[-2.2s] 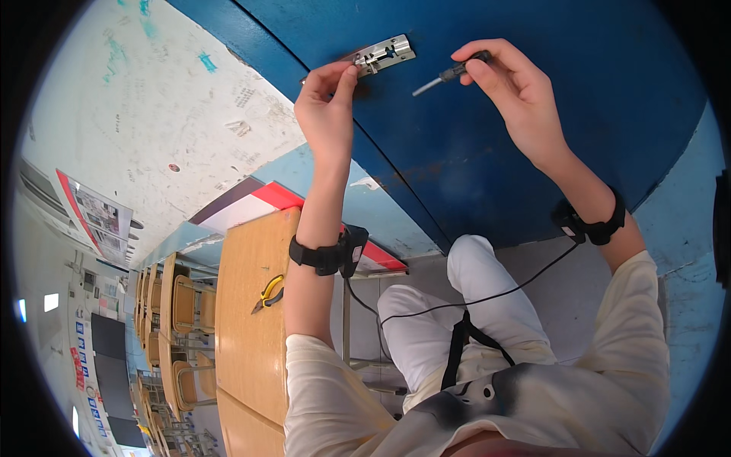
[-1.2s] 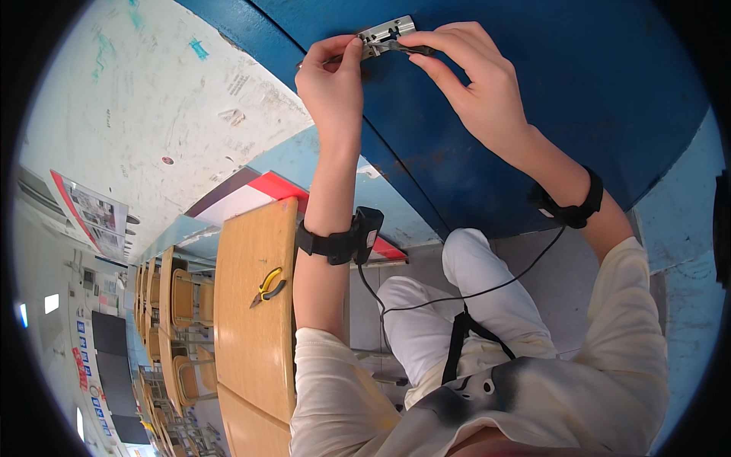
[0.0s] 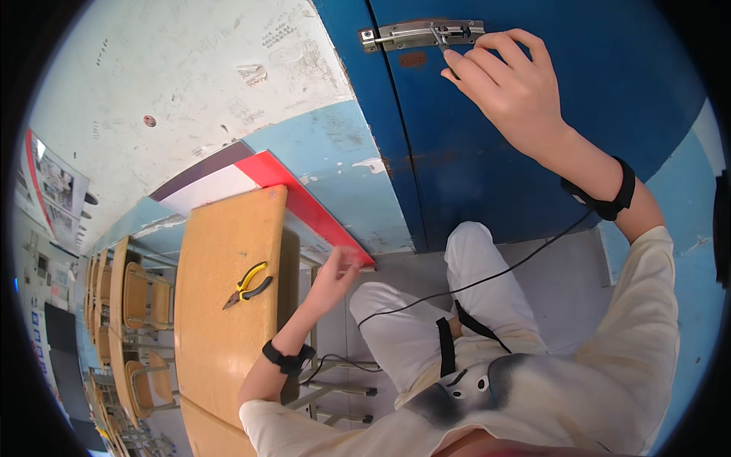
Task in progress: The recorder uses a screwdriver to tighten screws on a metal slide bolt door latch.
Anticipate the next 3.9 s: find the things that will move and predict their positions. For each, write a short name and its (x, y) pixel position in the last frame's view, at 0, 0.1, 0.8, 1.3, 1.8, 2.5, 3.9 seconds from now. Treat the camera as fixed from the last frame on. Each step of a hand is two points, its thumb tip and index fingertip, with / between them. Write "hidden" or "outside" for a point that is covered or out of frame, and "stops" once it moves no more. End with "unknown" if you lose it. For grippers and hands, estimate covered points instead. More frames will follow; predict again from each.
small black-handled screwdriver: (445, 48) (441, 49) (446, 43) (451, 43) (449, 40) (457, 42) (458, 32)
small silver screw: (433, 26) (427, 26) stops
left hand: (354, 266)/(353, 255) (350, 277)/(348, 266) (353, 294)/(349, 281) (353, 294)/(350, 286) stops
right hand: (454, 71)/(454, 56) (452, 69)/(453, 54) (466, 59)/(461, 51) (465, 56)/(464, 45) (463, 57)/(456, 46) (466, 53)/(474, 47) (456, 46)/(471, 36)

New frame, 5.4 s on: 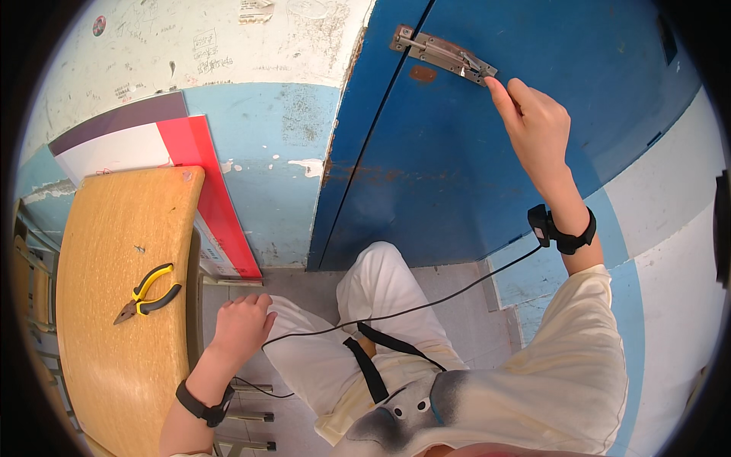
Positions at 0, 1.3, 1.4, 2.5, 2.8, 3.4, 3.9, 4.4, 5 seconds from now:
right hand: (488, 80)/(517, 107) (491, 93)/(494, 75) (490, 93)/(495, 76) (505, 68)/(517, 118) (493, 74)/(502, 116) (507, 76)/(518, 111) (487, 84)/(475, 99) (489, 73)/(480, 86) (494, 76)/(497, 83)

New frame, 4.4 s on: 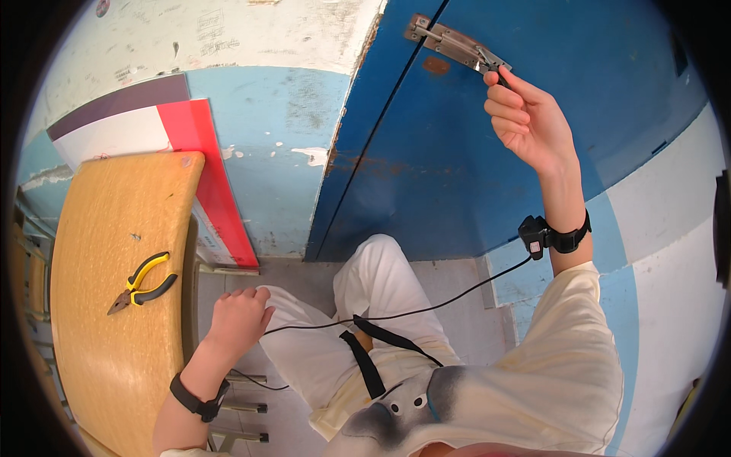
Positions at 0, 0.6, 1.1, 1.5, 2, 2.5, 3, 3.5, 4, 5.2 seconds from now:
small black-handled screwdriver: (496, 71) (491, 68) (493, 88) (497, 77) (374, 121) (160, 204) (161, 201) (481, 112) (530, 80) (525, 69)
small silver screw: hidden hidden hidden hidden (142, 230) (142, 230) (218, 174) (368, 106) (505, 78) (501, 63)
right hand: (505, 70)/(495, 81) (509, 73)/(513, 79) (499, 79)/(486, 97) (506, 74)/(493, 90) (366, 137)/(357, 138) (157, 219)/(156, 213) (158, 216)/(164, 204) (463, 114)/(460, 112) (513, 72)/(512, 77) (502, 57)/(512, 68)

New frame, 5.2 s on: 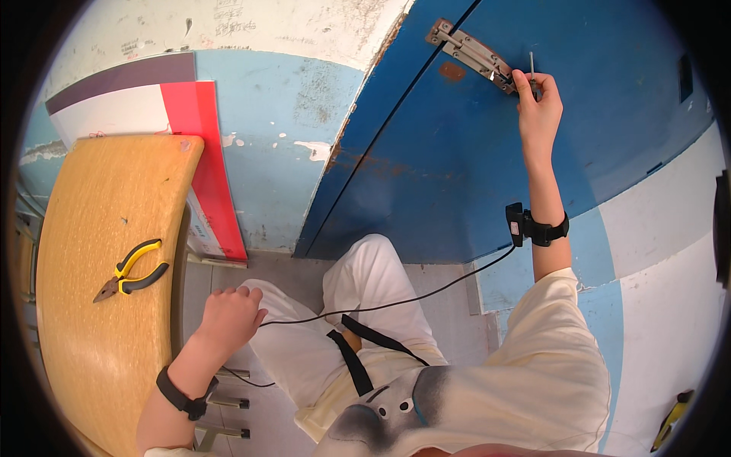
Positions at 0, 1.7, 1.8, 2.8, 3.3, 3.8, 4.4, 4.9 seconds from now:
small black-handled screwdriver: (535, 83) (540, 102) (539, 103) (510, 98) (534, 97) (519, 85) (539, 93) (519, 90)
left hand: (261, 313)/(252, 303) (250, 307)/(243, 294) (248, 304)/(243, 291) (518, 115)/(520, 103) (520, 107)/(530, 101) (511, 93)/(523, 82) (525, 92)/(545, 95) (514, 91)/(521, 82)
right hand: (514, 70)/(521, 81) (536, 101)/(549, 101) (538, 104)/(547, 103) (501, 111)/(520, 104) (380, 213)/(381, 211) (385, 238)/(374, 237) (382, 234)/(369, 233) (381, 235)/(368, 233)

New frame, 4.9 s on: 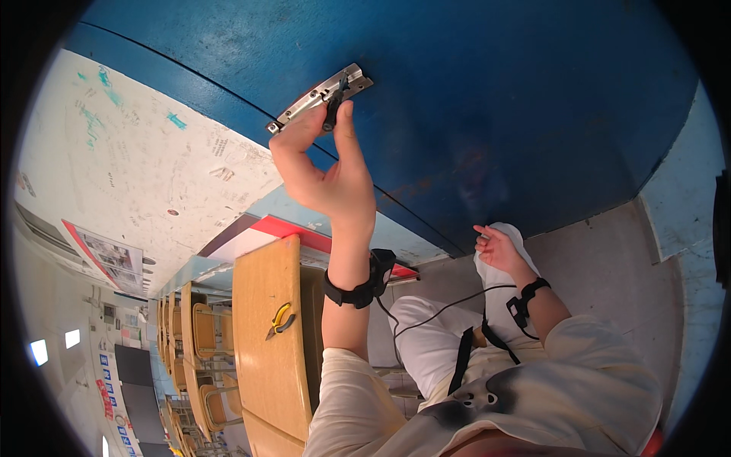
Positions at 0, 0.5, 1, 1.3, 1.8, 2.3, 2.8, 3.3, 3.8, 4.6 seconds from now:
small black-handled screwdriver: (336, 103) (343, 86) (344, 101) (344, 92) (341, 84) (337, 97) (338, 91) (337, 97) (326, 104) (346, 96)
left hand: (333, 112)/(318, 108) (341, 115)/(335, 95) (345, 111)/(333, 103) (337, 110)/(326, 98) (334, 127)/(337, 88) (345, 114)/(321, 93) (340, 118)/(321, 111) (338, 116)/(320, 121) (329, 120)/(314, 122) (360, 116)/(341, 124)

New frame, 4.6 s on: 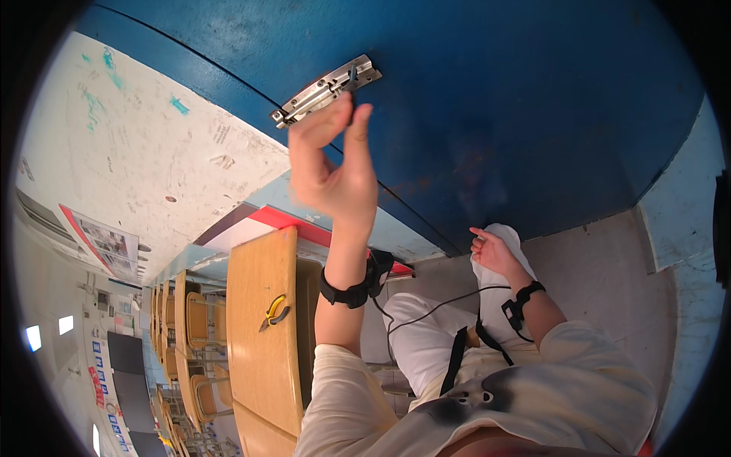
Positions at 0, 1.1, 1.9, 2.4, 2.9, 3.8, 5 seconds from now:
small black-handled screwdriver: (352, 88) (342, 96) (333, 102) (343, 93) (262, 230) (271, 279) (368, 296)
left hand: (365, 109)/(346, 116) (345, 108)/(328, 115) (335, 115)/(316, 117) (340, 109)/(322, 100) (254, 233)/(254, 235) (273, 279)/(272, 281) (389, 288)/(384, 280)
right hand: (480, 231)/(471, 230) (479, 231)/(470, 230) (479, 231)/(470, 229) (479, 232)/(470, 230) (479, 232)/(470, 230) (480, 229)/(471, 228) (392, 286)/(391, 281)

